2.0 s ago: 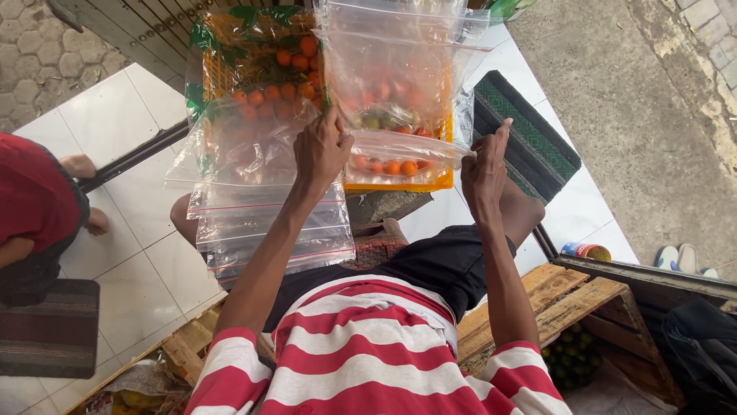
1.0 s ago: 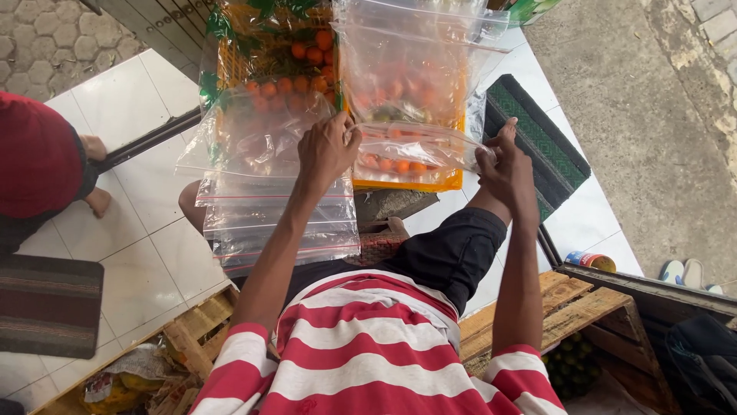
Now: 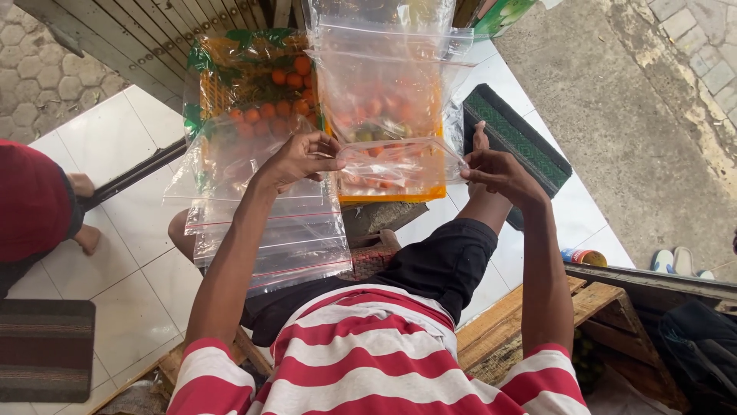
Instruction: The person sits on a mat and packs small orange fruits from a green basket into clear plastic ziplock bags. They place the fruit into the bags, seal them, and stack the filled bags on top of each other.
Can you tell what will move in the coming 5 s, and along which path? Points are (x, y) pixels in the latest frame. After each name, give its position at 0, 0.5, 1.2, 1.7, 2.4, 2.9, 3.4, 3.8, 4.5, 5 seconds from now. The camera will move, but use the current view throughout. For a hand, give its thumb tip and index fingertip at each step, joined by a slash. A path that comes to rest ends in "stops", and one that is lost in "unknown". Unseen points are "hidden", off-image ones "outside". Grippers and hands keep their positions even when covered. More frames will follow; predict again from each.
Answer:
left hand: (343, 165)/(339, 149) (355, 179)/(350, 172) (343, 162)/(333, 158) (336, 160)/(334, 159) (344, 156)/(339, 138) (331, 153)/(330, 149) (334, 143)/(336, 145) (328, 140)/(332, 136) (330, 162)/(331, 149) (320, 148)/(319, 132)
right hand: (461, 175)/(462, 167) (456, 177)/(465, 173) (461, 170)/(468, 170) (464, 165)/(474, 169) (457, 169)/(470, 163) (474, 172)/(474, 164) (487, 171)/(475, 167) (478, 172)/(475, 170) (486, 169)/(493, 175) (482, 177)/(487, 154)

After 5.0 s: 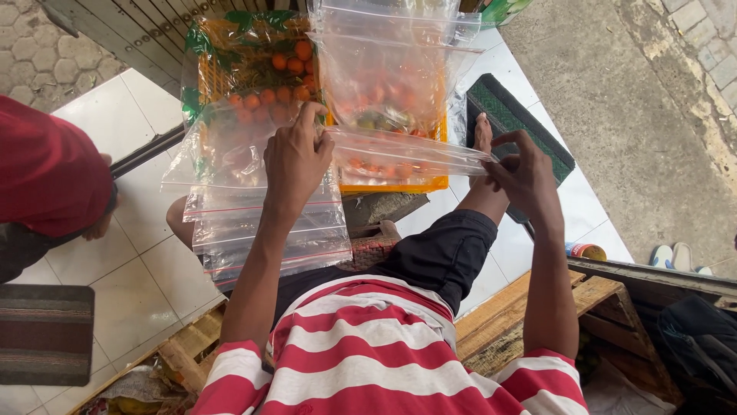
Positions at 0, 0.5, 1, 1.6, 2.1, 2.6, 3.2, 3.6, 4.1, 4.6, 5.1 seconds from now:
clear ziplock bag with small orange fruits: (403, 157) (403, 154) (402, 149) (404, 149) (408, 151) (404, 142) (402, 161) (401, 162) (395, 163) stops
left hand: (321, 134)/(320, 117) (326, 135)/(341, 126) (329, 123)/(341, 125) (328, 124)/(332, 120) (331, 134)/(332, 119) (335, 100)/(343, 103) (348, 125)/(353, 122) (345, 132)/(351, 128) (343, 134)/(350, 132) (344, 136)/(348, 137) (352, 140)/(353, 141)
right hand: (488, 167)/(493, 143) (495, 163)/(490, 146) (487, 162)/(473, 158) (500, 169)/(492, 169) (503, 159)/(498, 158) (514, 118)/(513, 99) (372, 135)/(365, 135) (360, 139)/(357, 130) (352, 136)/(354, 134) (347, 139)/(354, 136) (357, 146)/(363, 141)

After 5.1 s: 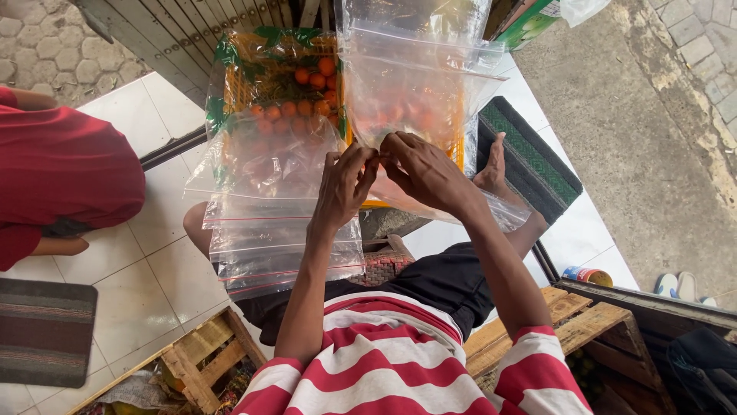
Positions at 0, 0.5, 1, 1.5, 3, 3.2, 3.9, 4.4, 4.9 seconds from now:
clear ziplock bag with small orange fruits: (421, 190) (427, 190) (430, 191) (431, 190) (431, 192) (428, 190) (414, 177) (417, 170) (421, 167)
left hand: (380, 161)/(380, 162) (378, 156)/(381, 161) (379, 154)/(384, 160) (378, 149)/(386, 155) (394, 155)/(398, 155) (389, 153)/(394, 152) (375, 147)/(382, 152) (366, 138)/(374, 146) (356, 126)/(364, 132)
right hand: (383, 167)/(390, 162) (388, 160)/(384, 156) (401, 162)/(401, 161) (388, 159)/(394, 159) (404, 167)/(414, 165) (402, 162)/(406, 162) (428, 167)/(433, 171) (478, 181)/(480, 181) (503, 190)/(503, 191)

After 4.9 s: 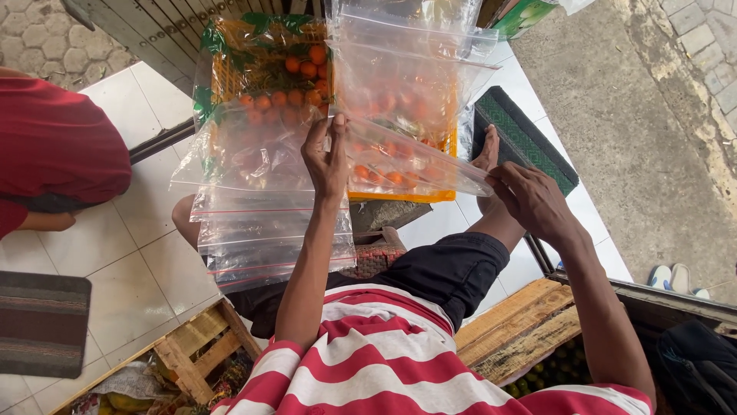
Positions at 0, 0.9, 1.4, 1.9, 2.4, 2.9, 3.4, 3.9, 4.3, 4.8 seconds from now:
clear ziplock bag with small orange fruits: (409, 159) (413, 157) (412, 174) (412, 176) (414, 180) (411, 178) (406, 176) (403, 178) (405, 171) (405, 158)
left hand: (342, 118)/(351, 123) (351, 120)/(356, 127) (356, 129)/(366, 133) (363, 130)/(364, 137) (367, 130)/(368, 138) (362, 136)/(363, 143) (360, 132)/(357, 142) (359, 126)/(353, 144) (354, 120)/(358, 131) (335, 94)/(341, 112)
right hand: (492, 183)/(493, 184) (488, 173)/(498, 147) (378, 141)/(378, 141) (371, 140)/(376, 140) (372, 145)/(383, 141) (377, 142)/(377, 146) (371, 137)/(376, 140) (362, 139)/(372, 144) (384, 143)/(391, 149) (480, 173)/(484, 178)

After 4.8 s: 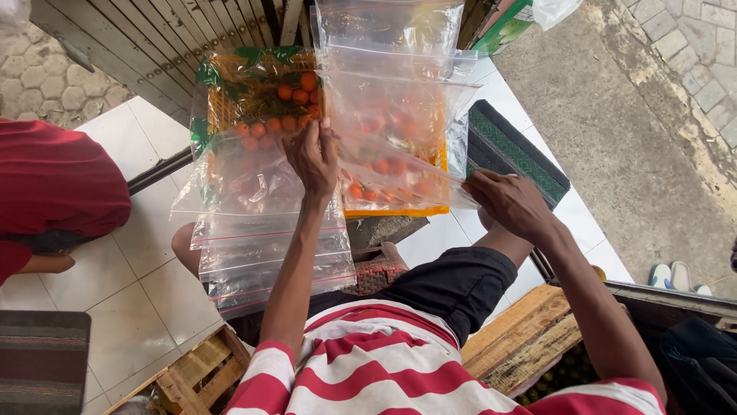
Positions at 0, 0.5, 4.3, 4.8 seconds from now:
clear ziplock bag with small orange fruits: (397, 176) (400, 162) (223, 70) (222, 77)
left hand: (326, 120)/(333, 137) (337, 112)/(337, 133) (125, 25)/(122, 16) (147, 35)/(151, 24)
right hand: (470, 187)/(475, 191) (502, 168)/(498, 175) unknown

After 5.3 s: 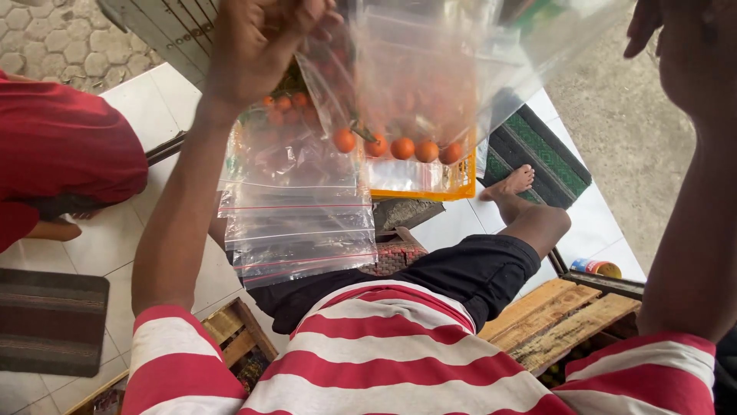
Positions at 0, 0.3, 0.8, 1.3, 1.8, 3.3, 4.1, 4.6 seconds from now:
clear ziplock bag with small orange fruits: (415, 81) (456, 83) (460, 98) (450, 119) (439, 102) (425, 100) (423, 100) (418, 108)
left hand: (320, 7)/(327, 11) (380, 67)/(380, 64) (387, 84)/(388, 81) (385, 105)/(385, 104) (379, 73)/(387, 39) (409, 128)/(435, 110) (418, 152)/(448, 153) (403, 166)/(430, 173)
right hand: outside/(637, 13) (629, 37)/(619, 68) (602, 60)/(598, 87) (566, 89)/(563, 111) (534, 55)/(530, 72) (382, 187)/(386, 176) (399, 179)/(398, 177) (401, 188)/(399, 190)

